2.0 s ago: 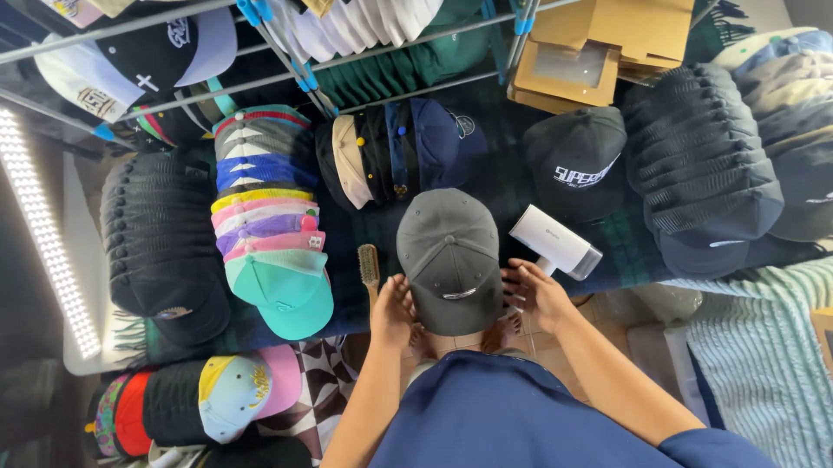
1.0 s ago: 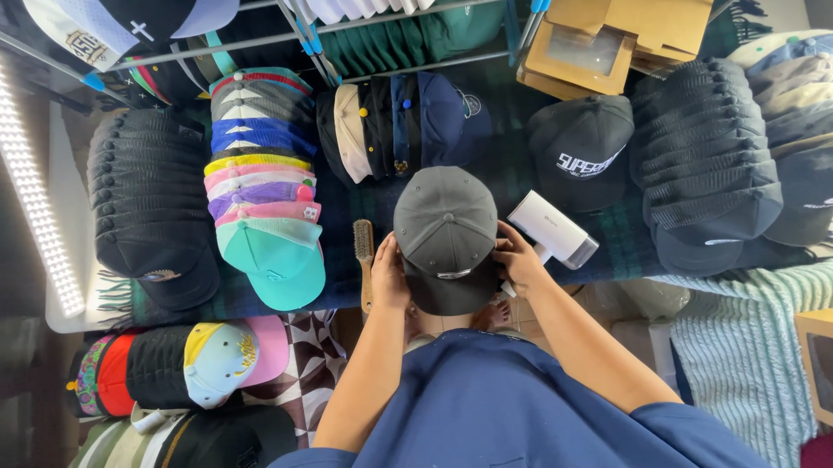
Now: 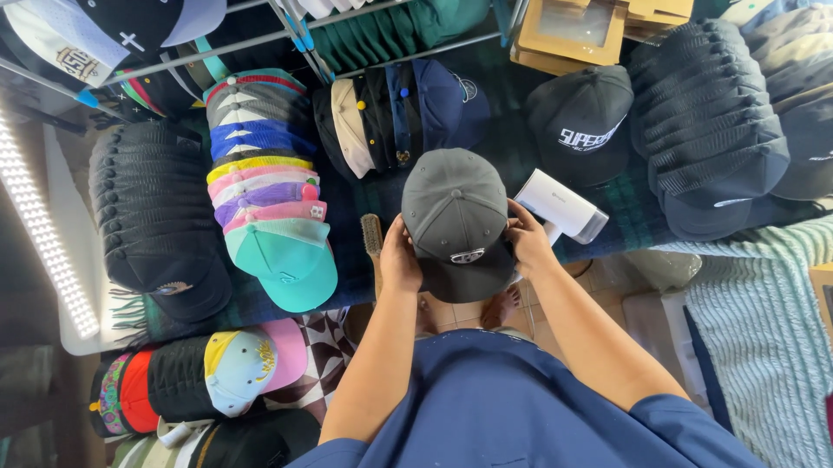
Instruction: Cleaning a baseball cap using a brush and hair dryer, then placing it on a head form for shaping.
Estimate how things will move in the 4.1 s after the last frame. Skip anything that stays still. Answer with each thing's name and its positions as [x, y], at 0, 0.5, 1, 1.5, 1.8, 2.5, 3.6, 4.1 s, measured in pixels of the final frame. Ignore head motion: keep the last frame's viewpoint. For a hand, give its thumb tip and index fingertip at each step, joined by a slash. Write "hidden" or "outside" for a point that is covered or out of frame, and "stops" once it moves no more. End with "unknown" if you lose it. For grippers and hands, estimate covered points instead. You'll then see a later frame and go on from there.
dark gray baseball cap with round logo: [457, 224] [455, 224] [457, 224] [456, 223] [456, 222] [458, 217] [433, 245] [465, 238]
left hand: [402, 223]/[404, 216] [399, 222]/[402, 218] [401, 215]/[403, 212] [381, 194]/[397, 184] [380, 195]/[398, 181] [369, 192]/[398, 177] [345, 188]/[382, 183] [363, 199]/[403, 198]
right hand: [503, 235]/[503, 200] [504, 237]/[501, 200] [505, 230]/[497, 193] [505, 164]/[481, 161] [516, 162]/[484, 161] [524, 149]/[484, 152] [496, 196]/[480, 199] [538, 171]/[505, 186]

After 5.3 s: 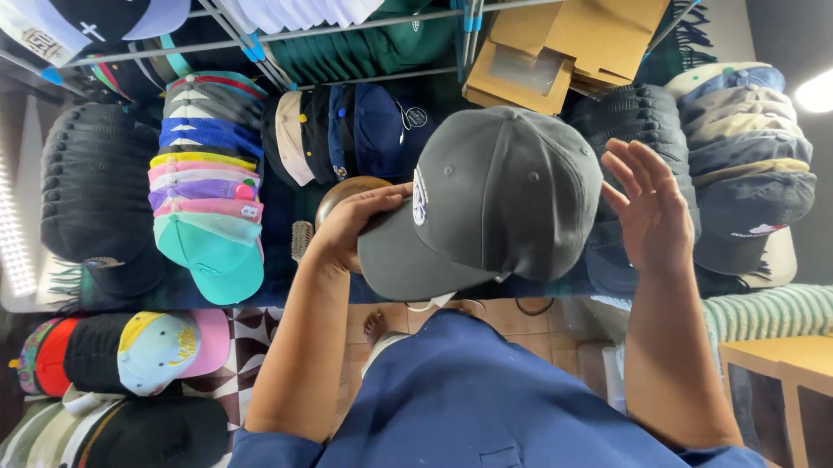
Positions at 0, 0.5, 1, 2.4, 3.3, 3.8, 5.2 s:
dark gray baseball cap with round logo: [488, 202] [489, 227] [528, 260] [378, 267] [357, 261] [356, 255] [357, 253]
left hand: [399, 200]/[423, 188] [415, 206]/[429, 187] [464, 235]/[479, 217] [357, 280]/[358, 275] [310, 219]/[317, 193] [307, 194]/[333, 179] [332, 202]/[327, 174]
right hand: [669, 182]/[635, 148] [552, 237]/[550, 215] [570, 231]/[560, 212] [409, 212]/[406, 193] [406, 207]/[399, 188] [401, 189]/[386, 179] [384, 202]/[393, 176]

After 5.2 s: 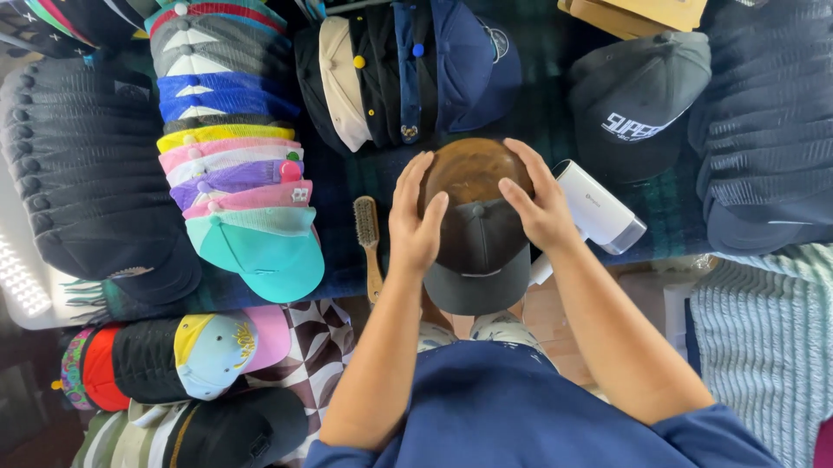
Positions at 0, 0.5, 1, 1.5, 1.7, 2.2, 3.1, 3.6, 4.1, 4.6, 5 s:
dark gray baseball cap with round logo: [476, 255] [476, 251] [478, 253] [479, 257] [480, 259] [473, 264] [471, 270] [477, 265] [479, 269] [477, 275] [480, 277]
left hand: [442, 192]/[428, 153] [432, 174]/[440, 147] [400, 168]/[438, 147] [387, 177]/[409, 185] [402, 206]/[410, 182] [403, 190]/[427, 157] [401, 198]/[426, 169] [403, 196]/[425, 170] [404, 198]/[426, 176] [406, 228]/[406, 214] [444, 219]/[412, 186]
right hand: [502, 183]/[508, 145] [518, 153]/[498, 158] [539, 147]/[499, 141] [539, 144]/[499, 145] [536, 144]/[499, 142] [533, 162]/[494, 148] [546, 160]/[492, 155] [538, 154]/[502, 151] [535, 158]/[507, 158] [544, 201]/[530, 189] [515, 203]/[520, 164]

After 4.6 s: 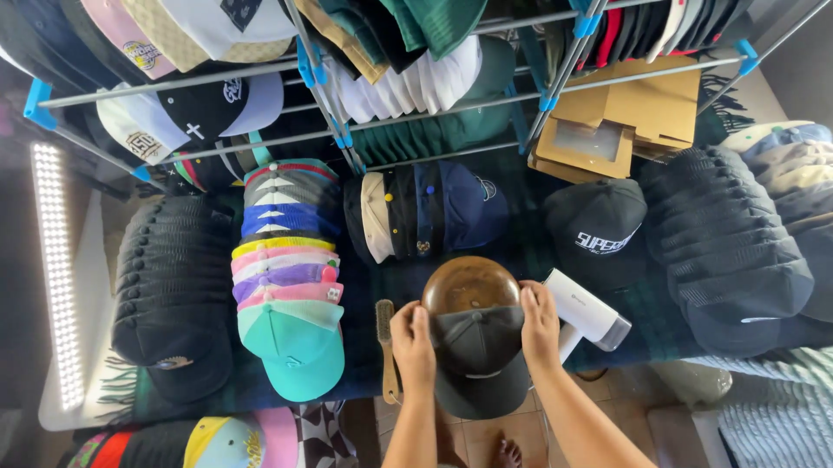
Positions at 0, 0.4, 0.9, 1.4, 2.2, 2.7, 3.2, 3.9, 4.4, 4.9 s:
left hand: [418, 312]/[417, 304] [448, 300]/[422, 279] [438, 275]/[441, 253] [439, 277]/[444, 257] [418, 269]/[442, 256] [409, 268]/[441, 261] [409, 265]/[440, 261] [393, 272]/[403, 286] [393, 273]/[418, 290] [466, 312]/[434, 280]
right hand: [529, 290]/[519, 285] [504, 291]/[507, 264] [507, 282]/[498, 253] [513, 270]/[494, 253] [521, 257]/[492, 254] [517, 261]/[492, 257] [515, 261]/[490, 257] [523, 261]/[501, 260] [539, 266]/[520, 285] [528, 276]/[523, 278]

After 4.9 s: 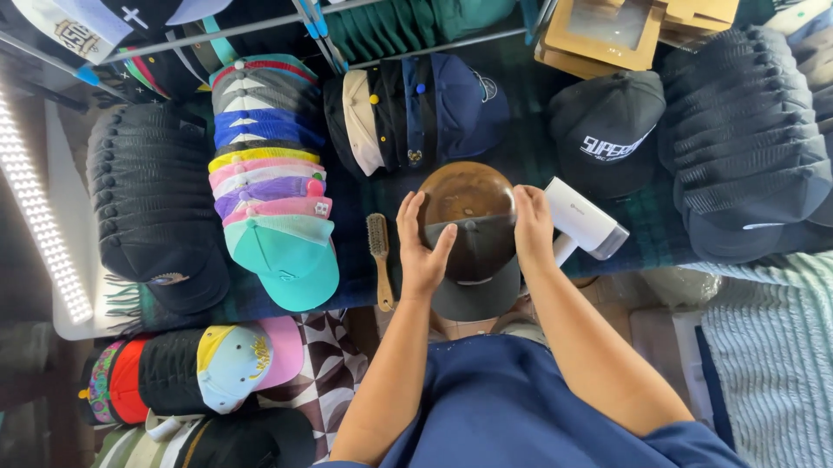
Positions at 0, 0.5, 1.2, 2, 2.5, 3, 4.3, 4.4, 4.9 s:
left hand: [454, 226]/[419, 193] [460, 221]/[418, 179] [410, 192]/[428, 173] [404, 183]/[432, 168] [401, 184]/[431, 170] stops
right hand: [521, 187]/[516, 190] [475, 210]/[505, 173] [513, 175]/[492, 166] [524, 171]/[493, 168] [525, 172]/[494, 169] [523, 175]/[493, 171] [516, 183]/[496, 177] stops

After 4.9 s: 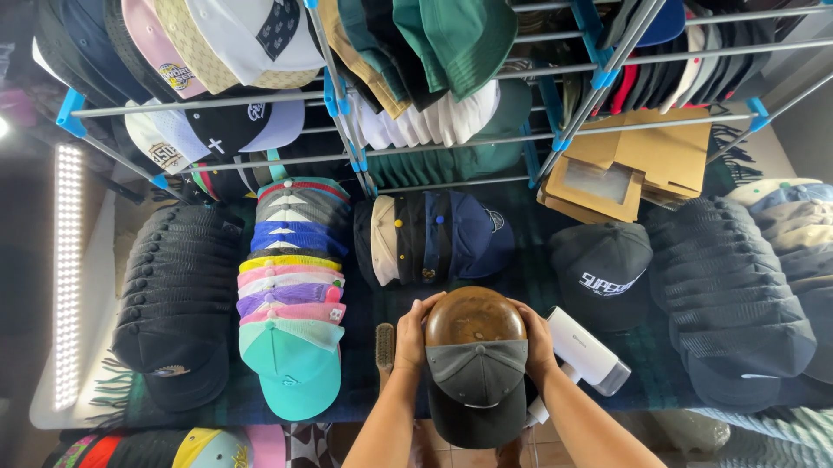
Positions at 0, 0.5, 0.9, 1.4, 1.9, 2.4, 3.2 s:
dark gray baseball cap with round logo: [478, 390] [476, 391] [476, 388] [477, 390] [478, 390] [477, 391] [473, 316]
left hand: [415, 300]/[443, 295] [416, 300]/[443, 296] [415, 300]/[442, 296] [417, 299]/[442, 296] [399, 301]/[434, 302] [388, 342]/[408, 345] [405, 295]/[423, 285]
right hand: [521, 308]/[502, 299] [525, 310]/[508, 304] [524, 310]/[509, 304] [524, 310]/[507, 305] [529, 314]/[523, 328] [542, 320]/[527, 340] [595, 301]/[526, 284]

